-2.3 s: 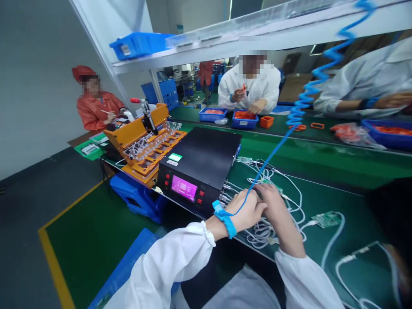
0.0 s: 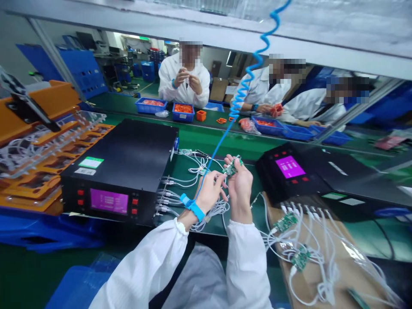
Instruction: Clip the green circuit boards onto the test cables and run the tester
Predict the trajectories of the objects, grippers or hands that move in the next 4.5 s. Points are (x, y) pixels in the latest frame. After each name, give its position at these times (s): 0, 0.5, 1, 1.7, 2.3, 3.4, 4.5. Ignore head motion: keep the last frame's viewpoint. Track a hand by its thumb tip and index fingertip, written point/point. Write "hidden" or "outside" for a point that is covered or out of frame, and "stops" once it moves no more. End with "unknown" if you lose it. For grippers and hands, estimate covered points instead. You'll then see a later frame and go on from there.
green circuit board: (232, 167) (229, 164) (224, 159) (214, 169) (218, 171) (221, 156) (211, 146)
green circuit board: hidden hidden hidden (209, 170) (211, 170) (216, 161) hidden
left hand: (227, 174)/(227, 181) (226, 169)/(225, 178) (205, 172)/(206, 176) (207, 171)/(207, 174) (210, 173)/(210, 180) (219, 167)/(217, 176) (206, 170)/(196, 164)
right hand: (235, 156)/(231, 158) (232, 154)/(228, 153) (217, 157)/(219, 158) (211, 171)/(209, 169) (214, 170)/(210, 171) (217, 151)/(220, 160) (204, 149)/(208, 148)

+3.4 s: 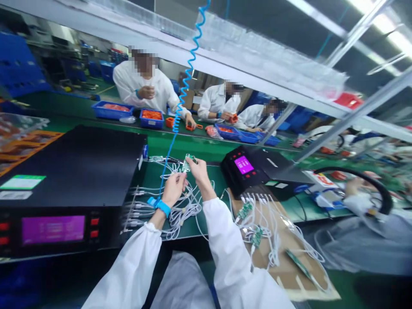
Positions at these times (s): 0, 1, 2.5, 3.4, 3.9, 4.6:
green circuit board: (190, 160) (182, 151) (182, 165) (185, 156) (180, 154) (167, 147)
white test cables: (183, 206) (181, 209) (181, 211) (182, 209) (181, 210) (176, 212)
left hand: (188, 172)/(187, 180) (177, 176)/(168, 170) (176, 168)/(178, 175) (180, 164)/(182, 167) (181, 168)/(182, 177) (171, 178)/(165, 174)
right hand: (186, 156)/(189, 164) (175, 155)/(178, 153) (186, 169)/(178, 164) (179, 156)/(181, 161) (177, 145)/(182, 153) (158, 149)/(161, 148)

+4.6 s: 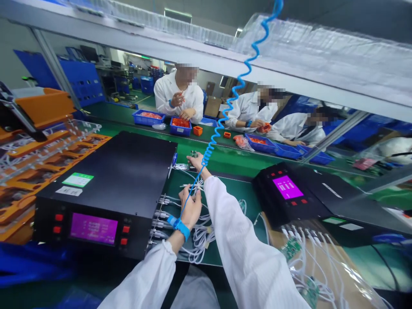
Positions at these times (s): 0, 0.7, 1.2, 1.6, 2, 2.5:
green circuit board: (194, 155) (200, 174) (216, 158) (215, 163) stops
green circuit board: (182, 167) (198, 177) (202, 173) (206, 170) (207, 169) hidden
white test cables: (201, 230) (207, 231) stops
left hand: (198, 191)/(191, 184) (190, 175)/(194, 180) unknown
right hand: (186, 157)/(189, 156) (203, 176)/(196, 171) (212, 163)/(210, 159) (204, 164)/(207, 162) (206, 158)/(214, 163) (202, 163)/(208, 168)

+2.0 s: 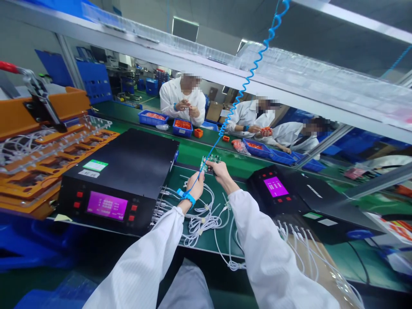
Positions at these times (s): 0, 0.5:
left hand: (203, 175)/(204, 183) (199, 168)/(201, 171)

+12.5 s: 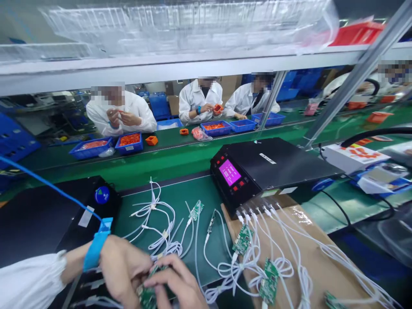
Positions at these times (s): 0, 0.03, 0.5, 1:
stack of green circuit boards: (148, 294) (152, 286) (154, 198) (140, 182)
left hand: outside/(131, 296) outside/(131, 296) (163, 203)/(165, 200) (150, 183)/(155, 185)
right hand: (156, 278)/(144, 273) (156, 278)/(144, 273) (160, 212)/(174, 199) (144, 184)/(146, 182)

